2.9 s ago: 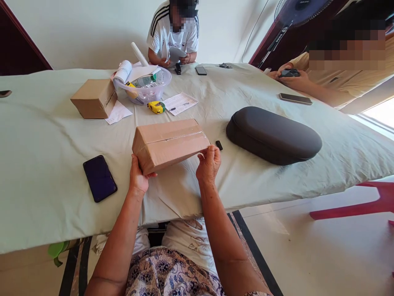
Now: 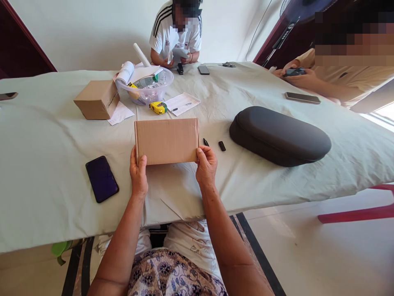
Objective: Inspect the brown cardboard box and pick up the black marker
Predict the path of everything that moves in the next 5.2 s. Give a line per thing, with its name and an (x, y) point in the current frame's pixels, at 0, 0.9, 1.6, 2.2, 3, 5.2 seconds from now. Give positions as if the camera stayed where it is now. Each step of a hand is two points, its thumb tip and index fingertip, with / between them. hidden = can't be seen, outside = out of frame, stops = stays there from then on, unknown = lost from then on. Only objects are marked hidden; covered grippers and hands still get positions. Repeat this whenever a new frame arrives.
brown cardboard box with black scribbles: (167, 141) (164, 138) (160, 137) (164, 145) (163, 143) (161, 142)
left hand: (143, 155)/(136, 145) (161, 160)/(130, 146) (155, 157)/(132, 148) (143, 155)/(134, 151) (138, 160)/(134, 155) unknown
right hand: (199, 148)/(197, 149) (174, 158)/(195, 140) (189, 152)/(197, 142) (201, 150)/(199, 148) (195, 149)/(195, 148) (193, 151)/(193, 149)

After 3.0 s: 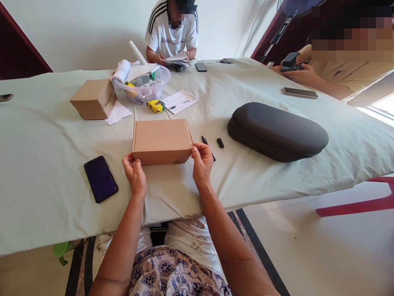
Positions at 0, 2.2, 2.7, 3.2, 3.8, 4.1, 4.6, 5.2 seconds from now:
right hand: (194, 147)/(194, 145) (191, 148)/(192, 147) (189, 149)/(190, 149) (188, 150)/(189, 154) (184, 150)/(193, 140) (180, 151)/(192, 143) (163, 160)/(187, 143) (183, 164)/(185, 162)

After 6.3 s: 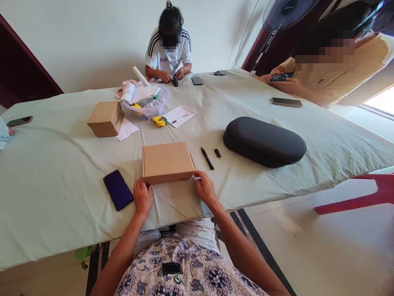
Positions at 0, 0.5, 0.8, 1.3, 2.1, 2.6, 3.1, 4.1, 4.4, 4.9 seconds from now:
brown cardboard box with black scribbles: (168, 163) (168, 163) (168, 163) (172, 166) (171, 163) (170, 159) (169, 158) (171, 171) (169, 171) (167, 170)
left hand: (149, 185)/(147, 180) (149, 185)/(147, 179) (152, 186)/(147, 180) (155, 186)/(145, 181) (156, 179)/(143, 170) (158, 168)/(142, 160) (167, 165)/(143, 162) (155, 193)/(144, 182) (145, 186)/(140, 176) (146, 155)/(144, 152)
right hand: (199, 180)/(194, 171) (257, 124)/(257, 116) (196, 181)/(191, 173) (188, 185)/(190, 184) (193, 173)/(199, 174) (180, 163)/(193, 161) (175, 163)/(190, 160) (185, 190)/(190, 184) (196, 175)/(192, 171) (184, 152)/(184, 147)

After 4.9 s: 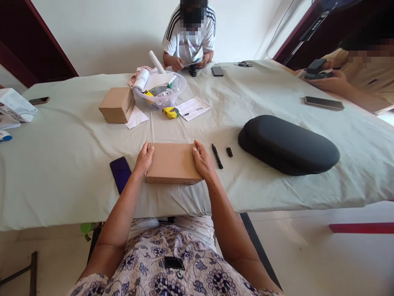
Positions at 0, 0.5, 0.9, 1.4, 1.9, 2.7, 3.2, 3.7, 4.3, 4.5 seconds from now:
brown cardboard box with black scribbles: (173, 163) (174, 169) (174, 162) (173, 162) (173, 162) (174, 169) (173, 169) (174, 147) (174, 154) (174, 154)
left hand: (153, 145)/(151, 142) (149, 155)/(149, 150) (149, 156)/(147, 151) (164, 155)/(154, 153) (173, 159)/(158, 153) (155, 177)/(154, 170) (150, 166)/(143, 155) (159, 161)/(146, 153) (166, 162)/(146, 150) (166, 163)/(147, 151)
right hand: (193, 147)/(193, 141) (195, 155)/(194, 146) (202, 155)/(200, 149) (186, 153)/(194, 154) (200, 155)/(195, 154) (199, 156)/(199, 152) (197, 157)/(197, 150) (195, 157)/(202, 153) (191, 163)/(198, 153) (197, 164)/(199, 154)

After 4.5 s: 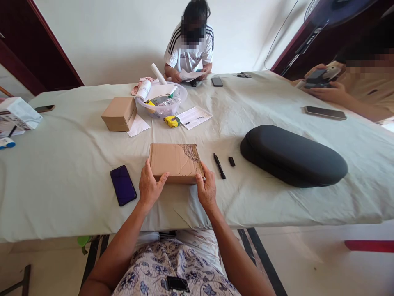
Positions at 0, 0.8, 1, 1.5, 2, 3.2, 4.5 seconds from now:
brown cardboard box with black scribbles: (175, 164) (175, 163) (175, 163) (173, 163) (174, 162) (172, 154) (165, 148)
left hand: (167, 173)/(147, 159) (167, 172)/(147, 159) (167, 171)/(147, 159) (167, 170)/(146, 157) (167, 171)/(146, 157) (170, 173)/(145, 159) (165, 171)/(157, 160)
right hand: (198, 174)/(200, 163) (198, 173)/(199, 164) (199, 172)/(199, 163) (198, 171)/(197, 162) (198, 171)/(198, 162) (191, 170)/(196, 162) (170, 172)/(181, 147)

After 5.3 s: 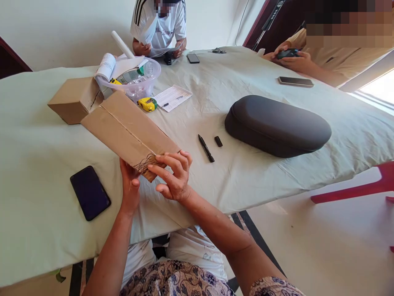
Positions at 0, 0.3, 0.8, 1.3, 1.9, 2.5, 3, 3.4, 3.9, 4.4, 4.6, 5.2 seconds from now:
brown cardboard box with black scribbles: (129, 134) (124, 134) (128, 137) (139, 144) (129, 146) (153, 138) (148, 143) (153, 141) (160, 138) (161, 137) (155, 136) (151, 137)
black marker: (206, 148) (206, 148) (206, 148) (206, 148) (206, 148) (206, 148) (206, 148) (206, 148) (206, 148) (206, 148) (206, 148) (193, 149)
right hand: (148, 191)/(145, 167) (142, 192)/(141, 170) (172, 164)/(162, 147) (175, 159)/(164, 144) (149, 182)/(157, 140) (164, 153)/(177, 134) (158, 160)/(171, 138) (161, 159)/(175, 138) (155, 160)/(188, 134) (156, 156)/(187, 137) (160, 154)/(176, 135) (193, 150)/(189, 146)

